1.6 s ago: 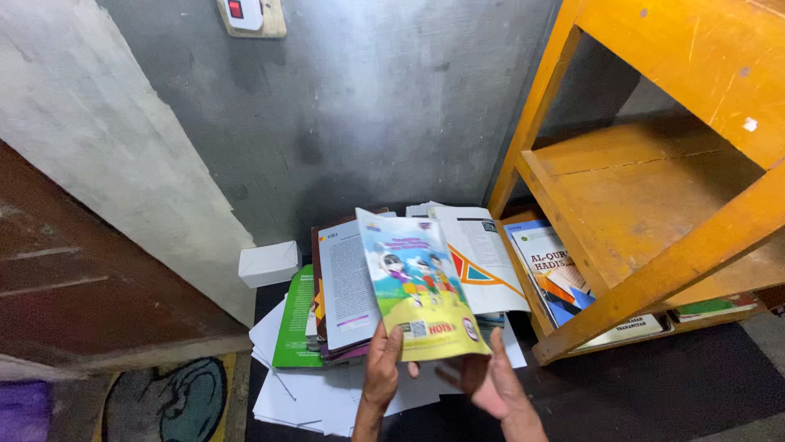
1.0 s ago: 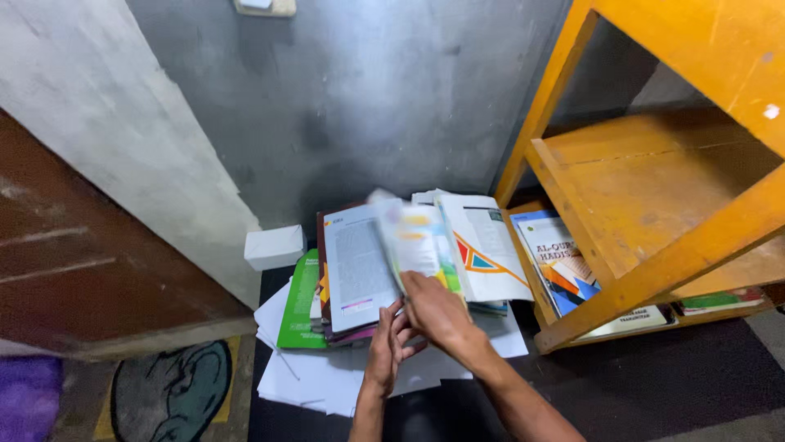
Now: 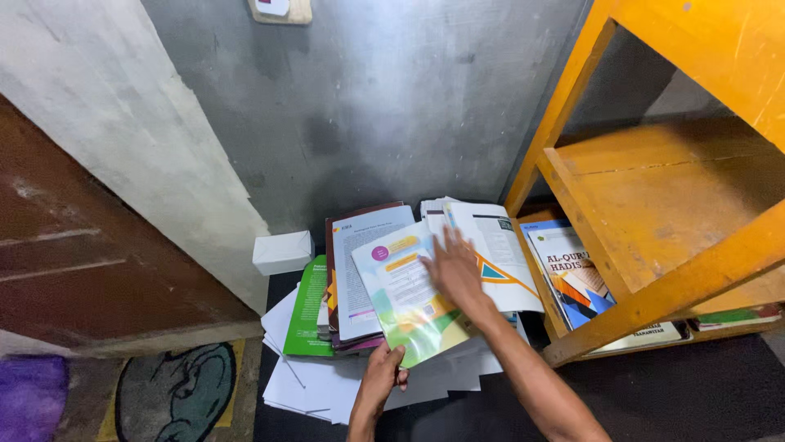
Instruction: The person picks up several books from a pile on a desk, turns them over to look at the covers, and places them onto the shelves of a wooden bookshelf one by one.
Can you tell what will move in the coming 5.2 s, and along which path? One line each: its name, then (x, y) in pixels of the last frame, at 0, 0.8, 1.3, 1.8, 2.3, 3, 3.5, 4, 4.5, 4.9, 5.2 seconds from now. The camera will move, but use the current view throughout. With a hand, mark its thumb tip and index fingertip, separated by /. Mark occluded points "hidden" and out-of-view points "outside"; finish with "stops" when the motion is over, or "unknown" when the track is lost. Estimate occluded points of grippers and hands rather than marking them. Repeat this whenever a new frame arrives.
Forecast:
blue and yellow textbook with cartoon children: (413, 290) (410, 279) (424, 272) (417, 303) (426, 298) (429, 302) (438, 310) (435, 323) (436, 326) (438, 328) (443, 331)
left hand: (403, 346)/(411, 343) (376, 316)/(390, 310) (435, 315)/(435, 307) (444, 296)/(438, 296) (444, 298)/(445, 304) (442, 300)/(445, 303) (396, 303)/(374, 292) (414, 334)/(409, 326) (404, 325)/(409, 322) stops
right hand: (421, 263)/(431, 244) (412, 306)/(420, 279) (473, 293)/(443, 290) (447, 317)/(445, 296) (462, 303)/(445, 297) (465, 304)/(453, 295) (470, 321)/(462, 301) (479, 250)/(467, 250) (487, 239)/(465, 246) (499, 239)/(466, 246) (501, 253)/(476, 252)

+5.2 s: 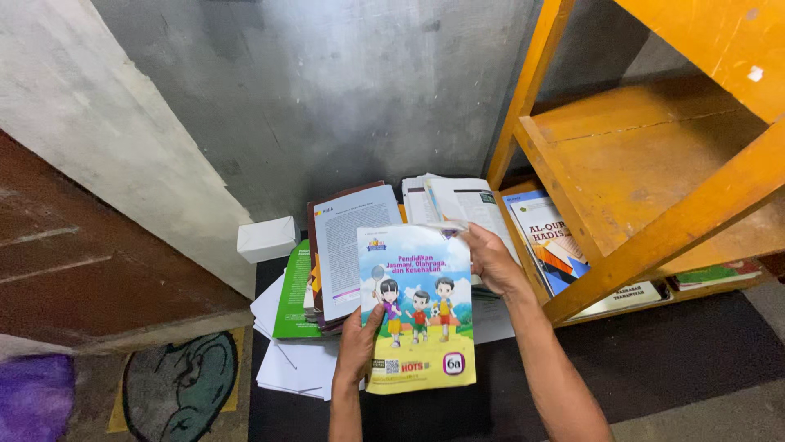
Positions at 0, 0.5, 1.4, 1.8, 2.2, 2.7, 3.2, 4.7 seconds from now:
blue and yellow textbook with cartoon children: (417, 306) (435, 302) (433, 277) (460, 280) (473, 288) (498, 296) (537, 299) (671, 291)
left hand: (380, 307)/(390, 300) (394, 307)/(405, 299) (419, 306)/(415, 294) (439, 332)/(443, 322) (453, 336)/(451, 327) (477, 351)/(476, 341) (509, 351)/(502, 334) (648, 337)/(637, 318)
right hand: (468, 225)/(447, 227) (500, 229)/(463, 238) (481, 320)/(470, 321) (502, 323)/(487, 318) (526, 331)/(513, 331) (551, 347)/(539, 341) (609, 347)/(583, 341) (738, 320)/(707, 302)

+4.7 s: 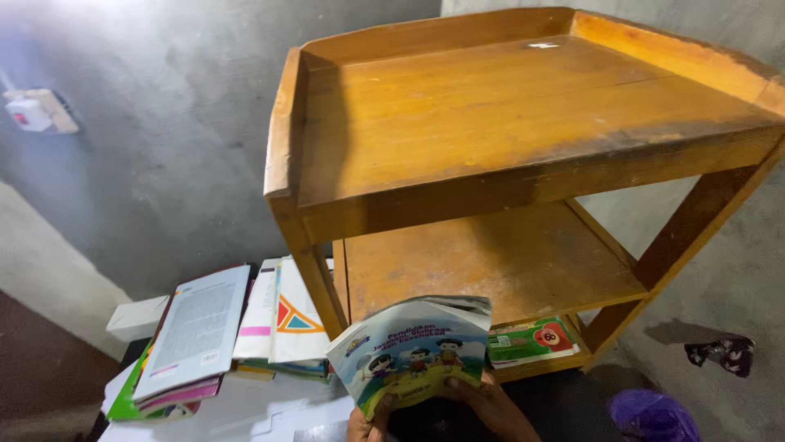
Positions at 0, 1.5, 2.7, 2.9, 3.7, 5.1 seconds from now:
blue and yellow textbook with cartoon children: (415, 354) (503, 348) (537, 371) (537, 364) (529, 343) (532, 344)
left hand: (388, 399)/(390, 381) (483, 383)/(481, 372) (536, 391)/(532, 388) (525, 377)/(525, 380) (511, 358)/(516, 367) (487, 383)/(494, 386)
right hand: (454, 381)/(451, 366) (552, 372)/(538, 368) (577, 383)/(568, 390) (579, 365)/(570, 375) (571, 343)/(562, 354) (526, 367)/(517, 377)

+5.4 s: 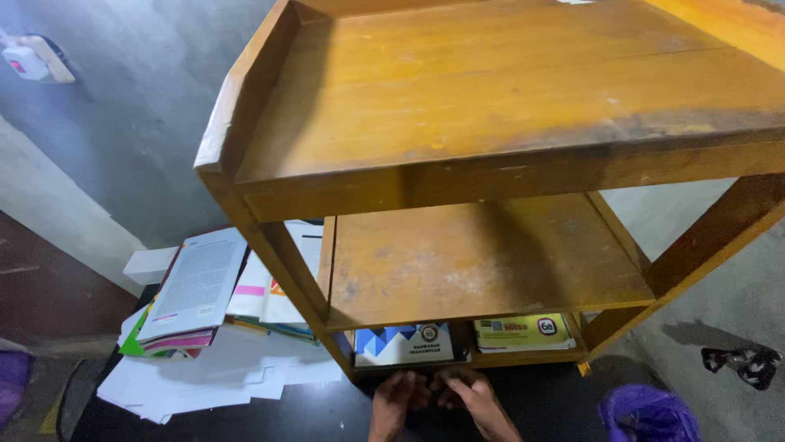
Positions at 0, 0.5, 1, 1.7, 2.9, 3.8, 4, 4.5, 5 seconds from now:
white and orange Bahasa Inggris textbook: (288, 282) (288, 282) (288, 282) (288, 282) (267, 280) (191, 306) (203, 309) (187, 304) (199, 308)
left hand: (410, 374)/(421, 378) (365, 380)/(379, 388) (288, 385)/(306, 392) (237, 387)/(257, 394) (184, 356)/(201, 363) (145, 332)/(170, 333) (148, 336)/(169, 338) (157, 338)/(176, 337) (157, 340)/(178, 338)
right hand: (449, 376)/(440, 376) (428, 372)/(421, 376) (343, 377)/(336, 380) (292, 373)/(289, 375) (248, 328)/(239, 297) (203, 323)/(213, 317) (227, 338)/(232, 341) (123, 343)/(144, 318) (163, 300)/(182, 275)

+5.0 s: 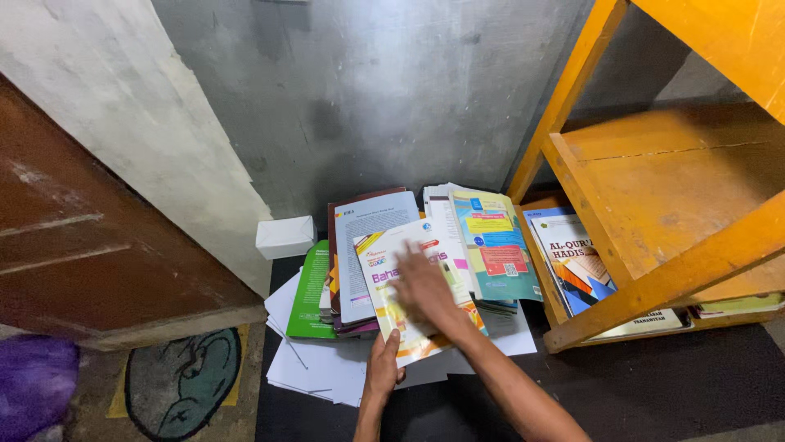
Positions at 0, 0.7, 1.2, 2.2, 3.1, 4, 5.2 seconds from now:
white and orange Bahasa Inggris textbook: (417, 290) (416, 287) (436, 290) (424, 287) (425, 298) (429, 309) (423, 316)
left hand: (393, 330)/(405, 325) (394, 324)/(406, 323) (408, 329)/(416, 318) (392, 329)/(409, 324) (387, 332)/(401, 324) (431, 318)/(432, 299) (432, 299)/(442, 304)
right hand: (392, 283)/(399, 252) (459, 279)/(469, 264) (486, 293)/(477, 284) (400, 323)/(404, 287) (437, 260)/(448, 239) (457, 275)/(436, 276) (454, 297)/(427, 292)

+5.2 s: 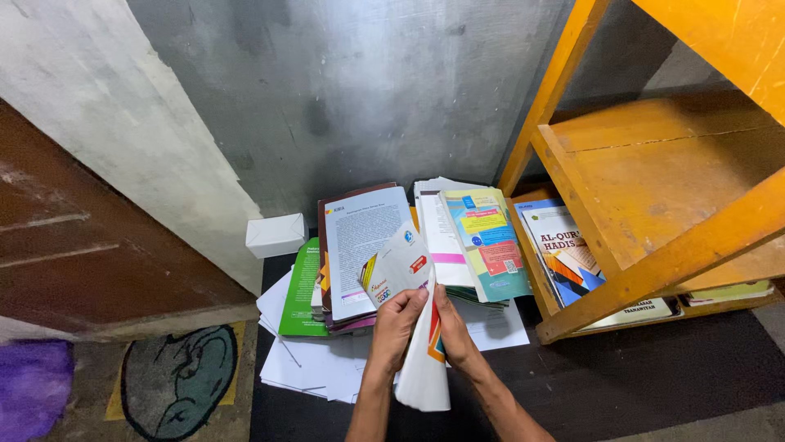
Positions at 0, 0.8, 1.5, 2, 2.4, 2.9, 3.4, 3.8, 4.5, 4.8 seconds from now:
white and orange Bahasa Inggris textbook: (415, 309) (412, 304) (413, 305) (415, 308) (425, 320) (463, 296) (462, 281) (477, 306) (535, 335) (550, 349)
left hand: (420, 293)/(431, 297) (415, 286)/(425, 290) (409, 288)/(419, 292) (407, 289)/(416, 296) (424, 296)/(434, 300) (408, 314)/(410, 294) (446, 325)/(441, 308) (446, 333)/(447, 329) (501, 362)/(500, 355) (517, 368)/(517, 360)
right hand: (442, 290)/(416, 286) (438, 287)/(415, 276) (441, 285)/(418, 269) (443, 287)/(420, 274) (435, 313)/(425, 306) (499, 284)/(479, 280) (491, 315)/(482, 325) (499, 332)/(492, 318) (572, 359)/(554, 343) (578, 372)/(561, 358)

